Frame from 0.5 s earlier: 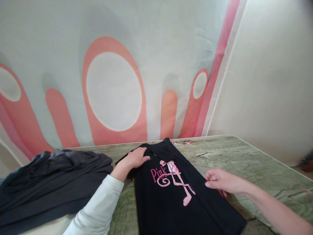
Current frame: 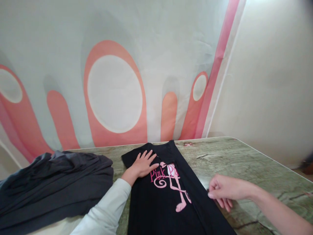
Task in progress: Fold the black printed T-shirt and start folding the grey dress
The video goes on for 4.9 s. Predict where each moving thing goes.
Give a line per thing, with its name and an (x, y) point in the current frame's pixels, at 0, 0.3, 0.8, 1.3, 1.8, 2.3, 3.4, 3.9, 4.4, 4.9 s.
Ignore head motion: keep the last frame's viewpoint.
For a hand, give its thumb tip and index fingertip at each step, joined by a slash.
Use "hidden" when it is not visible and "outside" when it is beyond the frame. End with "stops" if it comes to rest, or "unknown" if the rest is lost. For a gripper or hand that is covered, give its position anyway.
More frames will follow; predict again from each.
black T-shirt with pink print: (166, 189) (166, 189) (166, 189) (166, 189) (166, 189) (167, 189) (178, 173) (179, 175) stops
left hand: (158, 165)/(157, 155) (159, 164)/(154, 154) (155, 162)/(150, 151) (172, 167)/(177, 159) (174, 168)/(175, 165) (175, 169)/(176, 164) (145, 181)/(147, 179) (152, 216)/(149, 209) outside outside
right hand: (209, 196)/(216, 200) (186, 157)/(187, 157) (176, 148)/(180, 151) (180, 147)/(180, 147) (174, 150)/(172, 145) (178, 144)/(174, 138) (211, 153)/(215, 155) (213, 154)/(219, 158) unknown

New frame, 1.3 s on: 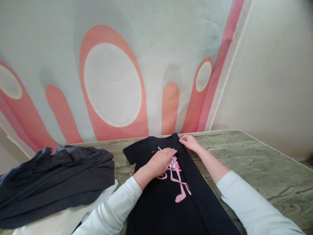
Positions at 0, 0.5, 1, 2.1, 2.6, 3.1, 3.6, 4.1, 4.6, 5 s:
black T-shirt with pink print: (166, 181) (166, 181) (167, 182) (178, 166) (179, 168) (180, 171) (181, 169) stops
left hand: (172, 161)/(177, 153) (174, 162)/(175, 158) (175, 162)/(176, 158) (144, 174)/(146, 172) (150, 208)/(148, 201) outside outside outside outside outside
right hand: (181, 140)/(181, 141) (175, 144)/(173, 139) (179, 137)/(175, 131) (213, 146)/(218, 148) (215, 147)/(221, 151) unknown

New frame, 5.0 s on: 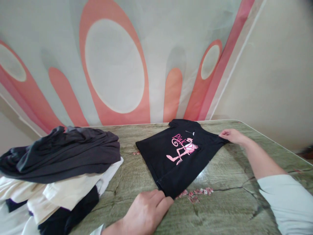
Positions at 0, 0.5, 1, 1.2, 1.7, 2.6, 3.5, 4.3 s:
black T-shirt with pink print: (179, 150) (179, 151) (179, 150) (179, 149) (174, 160) (177, 160) stops
left hand: (166, 211)/(172, 206) (168, 205)/(173, 206) (170, 216)/(176, 187) (171, 219)/(175, 186) (186, 230)/(200, 216) (169, 141)/(170, 136) (169, 126)/(170, 126) (185, 139)/(186, 132)
right hand: (218, 136)/(220, 137) (213, 137)/(217, 139) (210, 135)/(213, 132) (198, 139)/(205, 139) (185, 136)/(185, 130) (188, 143)/(183, 142) (189, 145)/(186, 142) (188, 137)/(185, 139)

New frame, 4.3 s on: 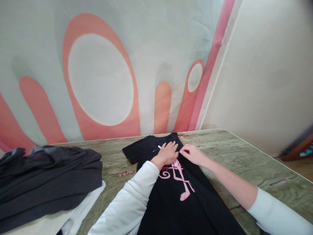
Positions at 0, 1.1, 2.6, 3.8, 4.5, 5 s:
black T-shirt with pink print: (172, 180) (172, 181) (170, 180) (171, 180) (171, 181) (165, 182)
left hand: (179, 153)/(179, 145) (183, 156)/(175, 143) (167, 136)/(165, 130) (176, 134)/(178, 132) (163, 128)/(170, 129) (171, 137)/(166, 131)
right hand: (181, 151)/(178, 153) (179, 139)/(176, 135) (180, 135)/(180, 134) (189, 136)/(184, 132) (177, 137)/(173, 132) (179, 148)/(175, 144)

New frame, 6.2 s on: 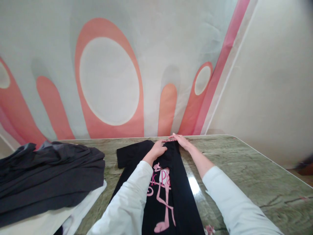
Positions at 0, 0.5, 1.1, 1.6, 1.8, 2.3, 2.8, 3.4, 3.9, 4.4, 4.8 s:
left hand: (167, 150)/(169, 141) (166, 148)/(168, 143) (186, 160)/(180, 149) (188, 162)/(180, 148) (181, 161)/(177, 150) (167, 165)/(167, 156) (162, 157)/(161, 152) (163, 160)/(165, 149) (172, 168)/(175, 154) (180, 175)/(185, 163) (161, 156)/(161, 153)
right hand: (173, 133)/(169, 137) (173, 135)/(173, 142) (173, 135)/(175, 140) (184, 138)/(180, 137) (178, 151)/(175, 146) (181, 149)/(180, 142) (177, 153)/(176, 146) (182, 149)/(180, 146) stops

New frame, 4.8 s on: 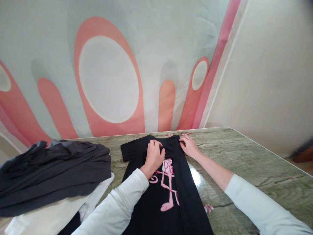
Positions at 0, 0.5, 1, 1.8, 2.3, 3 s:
left hand: (163, 149)/(163, 146) (178, 163)/(177, 152) (167, 153)/(167, 150) (172, 163)/(174, 163) (171, 160)/(175, 159) (173, 159)/(174, 159)
right hand: (181, 143)/(179, 141) (174, 145)/(173, 138) (176, 145)/(172, 142) (173, 149)/(170, 143) stops

